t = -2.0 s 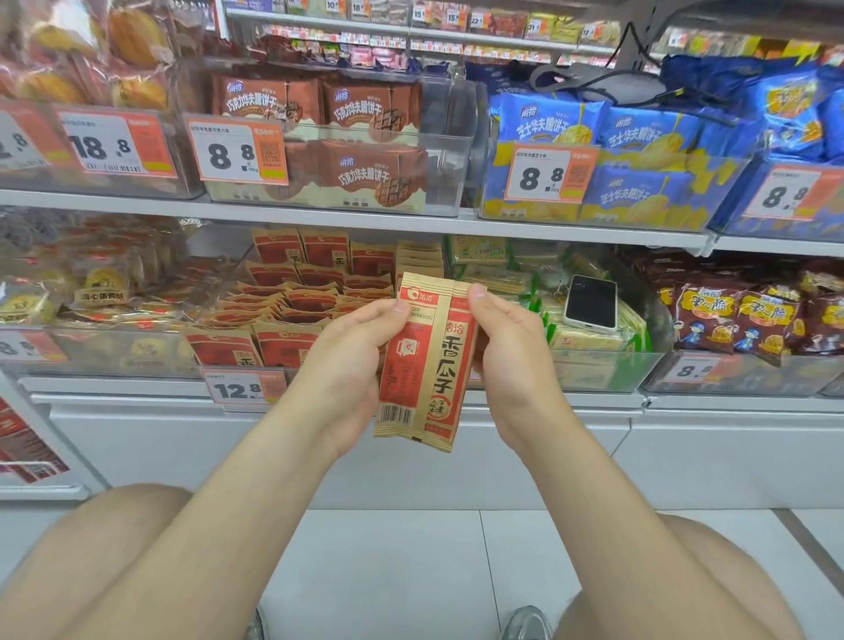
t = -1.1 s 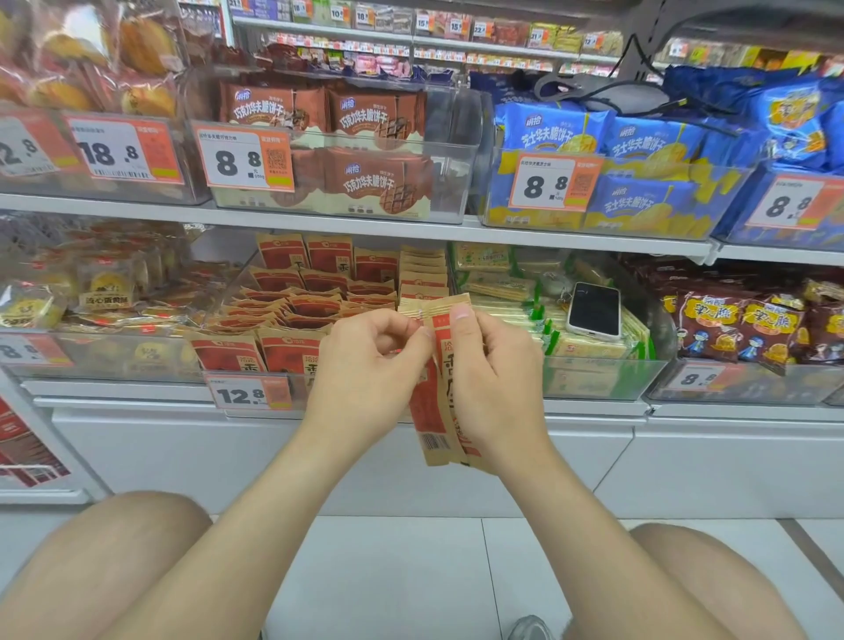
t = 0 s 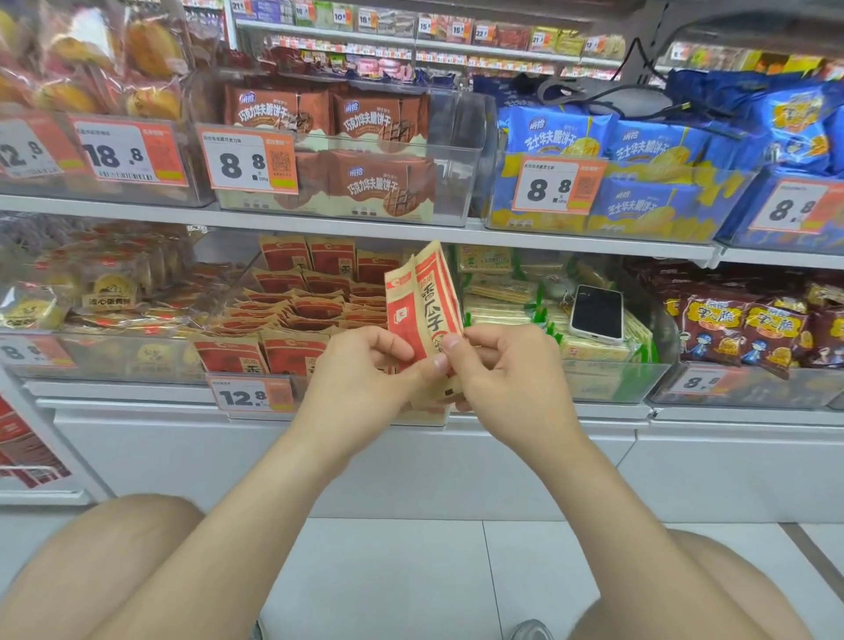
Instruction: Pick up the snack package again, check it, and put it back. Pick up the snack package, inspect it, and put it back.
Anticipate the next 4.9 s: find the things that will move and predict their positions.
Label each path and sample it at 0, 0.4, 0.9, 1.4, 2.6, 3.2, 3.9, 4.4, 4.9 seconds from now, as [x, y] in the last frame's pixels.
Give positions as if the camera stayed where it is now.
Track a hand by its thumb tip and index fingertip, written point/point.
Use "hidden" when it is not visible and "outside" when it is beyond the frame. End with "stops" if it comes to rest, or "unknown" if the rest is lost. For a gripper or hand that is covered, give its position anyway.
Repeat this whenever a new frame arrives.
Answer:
red and tan sunflower seed packet: [426, 317] [432, 328] [434, 319] [421, 314] [384, 367] [431, 401] [407, 403] [415, 405] [419, 356]
left hand: [448, 358]/[414, 362] [439, 368]/[426, 366] [431, 353]/[426, 352] [407, 291]/[444, 322] [354, 291]/[398, 316] [418, 325]/[448, 339] [402, 317]/[399, 317] [429, 306]/[445, 313] [390, 316]/[393, 298]
right hand: [450, 337]/[439, 359] [448, 325]/[447, 355] [481, 313]/[445, 342] [429, 345]/[436, 305] [429, 445]/[414, 439] [463, 319]/[448, 338] [453, 318]/[427, 331] [455, 323]/[439, 337] [446, 339]/[434, 336]

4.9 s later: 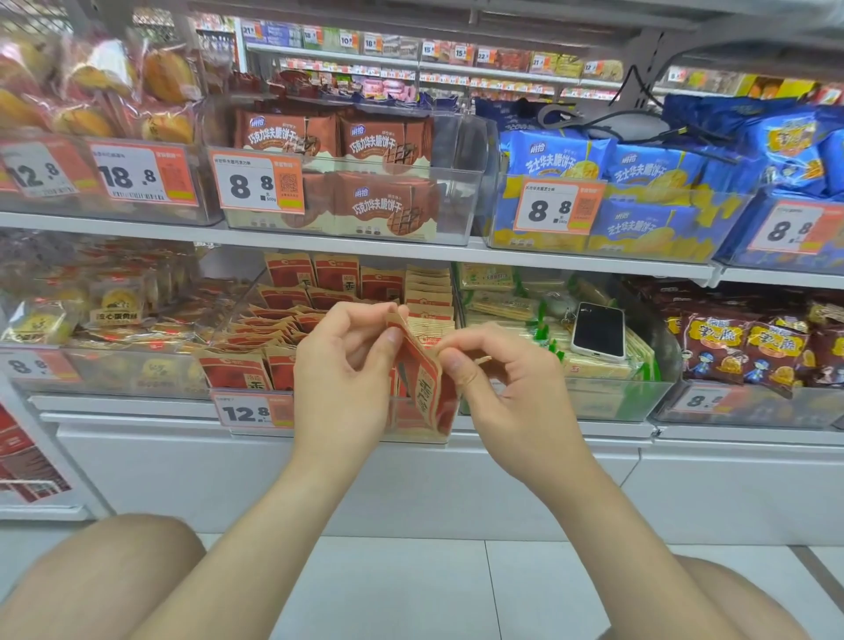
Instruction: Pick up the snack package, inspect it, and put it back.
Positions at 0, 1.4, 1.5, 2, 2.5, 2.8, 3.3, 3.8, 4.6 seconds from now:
red and tan sunflower seed packet: [422, 376] [416, 393] [415, 395] [419, 393] [423, 403] stops
red and tan sunflower seed packet: [422, 351] [422, 351] [422, 351] [422, 351] [423, 348] [426, 329] [462, 298] [452, 380] [437, 382]
left hand: [393, 335]/[396, 318] [377, 346]/[389, 341] [396, 358]/[413, 346] [407, 362]/[403, 369] [410, 367]/[419, 365] [425, 365]/[419, 370] [419, 301]/[423, 296] [463, 309]/[460, 313] [445, 318]/[443, 350]
right hand: [449, 358]/[437, 355] [439, 365]/[434, 383] [438, 368]/[441, 390] [453, 380]/[445, 377] [440, 347]/[439, 337] [447, 310]/[444, 302] [500, 259]/[508, 269] [468, 282]/[458, 305] [466, 301]/[448, 348]

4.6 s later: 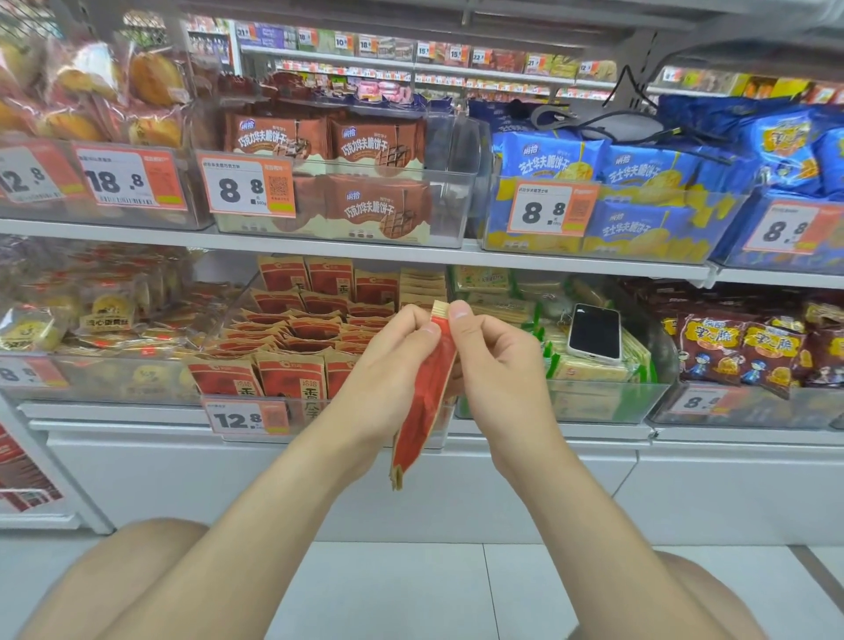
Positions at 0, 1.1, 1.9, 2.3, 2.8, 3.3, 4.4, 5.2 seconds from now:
red and tan sunflower seed packet: [425, 393] [425, 307] [403, 302] [410, 306] [409, 349] [438, 405] [428, 403] [384, 363]
left hand: [437, 323]/[435, 355] [431, 329]/[435, 351] [417, 330]/[424, 310] [406, 332]/[421, 315] [402, 347]/[433, 334] [429, 353]/[452, 350] [421, 323]/[435, 347] [344, 292]/[371, 308]
right hand: [458, 306]/[441, 353] [441, 323]/[433, 347] [402, 372]/[418, 367] [447, 369]/[446, 345] [445, 420]/[434, 349] [468, 338]/[454, 352] [445, 343]/[436, 348] [407, 393]/[407, 376]

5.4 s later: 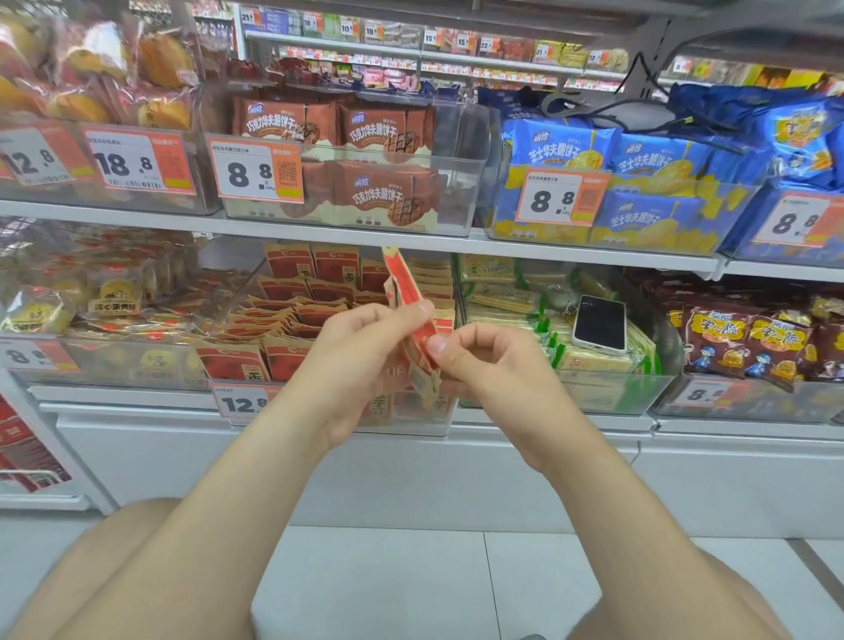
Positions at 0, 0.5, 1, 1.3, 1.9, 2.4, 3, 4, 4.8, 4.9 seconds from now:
red and tan sunflower seed packet: [414, 323] [430, 310] [427, 336] [432, 365] [445, 385] [425, 332] [439, 324] [422, 299] [408, 347] [389, 342]
left hand: [427, 307]/[423, 336] [436, 327]/[424, 344] [428, 314]/[407, 328] [448, 342]/[408, 345] [430, 331]/[425, 366] [416, 301]/[398, 315] [455, 348]/[425, 354] [435, 309]/[429, 326] [388, 310]/[413, 311] [363, 303]/[395, 309]
right hand: [432, 342]/[436, 363] [451, 336]/[444, 354] [446, 342]/[428, 327] [466, 310]/[432, 330] [472, 306]/[468, 374] [436, 351]/[420, 347] [461, 328]/[440, 351] [437, 326]/[417, 317] [436, 328]/[435, 313] [424, 323]/[412, 321]

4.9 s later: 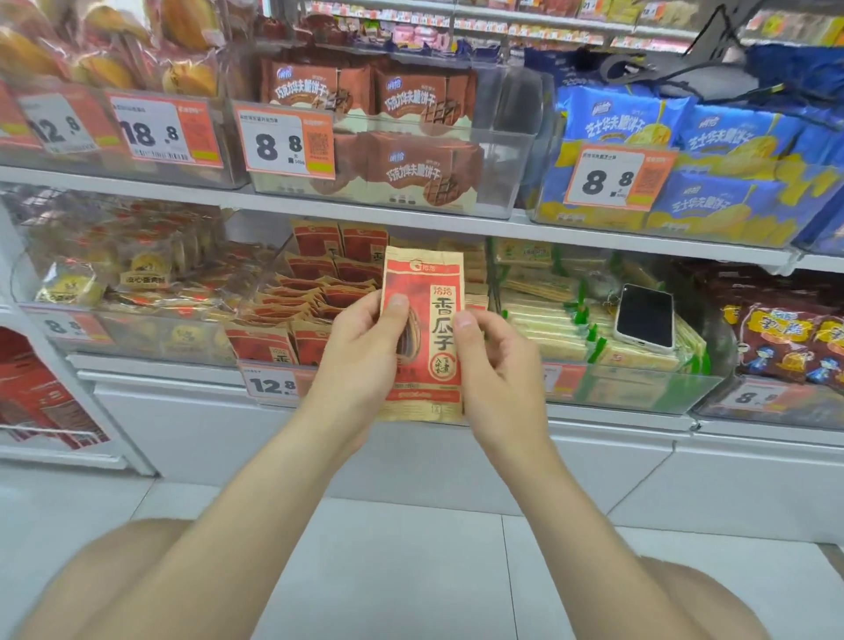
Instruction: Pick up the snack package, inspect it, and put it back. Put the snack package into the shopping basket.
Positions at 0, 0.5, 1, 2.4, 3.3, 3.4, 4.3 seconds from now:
red and tan sunflower seed packet: [423, 334] [336, 219] outside hidden hidden hidden hidden
left hand: [397, 292]/[431, 300] [289, 189]/[312, 219] outside unknown
right hand: [462, 315]/[447, 312] [364, 205]/[359, 229] outside unknown

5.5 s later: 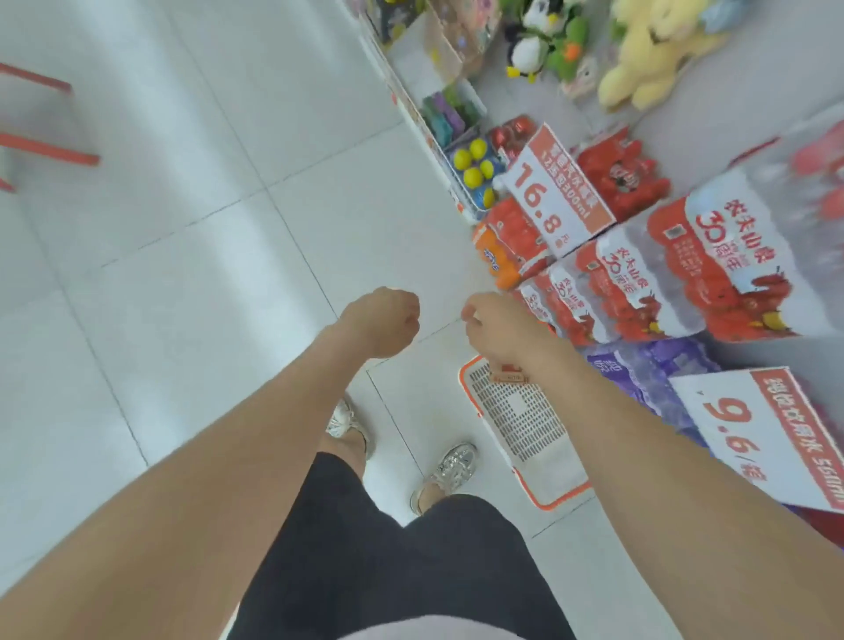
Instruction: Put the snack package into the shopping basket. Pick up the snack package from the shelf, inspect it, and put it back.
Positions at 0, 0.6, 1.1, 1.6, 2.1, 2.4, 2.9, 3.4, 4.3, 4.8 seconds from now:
left hand: [404, 316]/[410, 319] outside outside outside outside outside outside outside outside outside
right hand: [478, 322]/[469, 318] outside outside outside outside outside outside outside outside outside

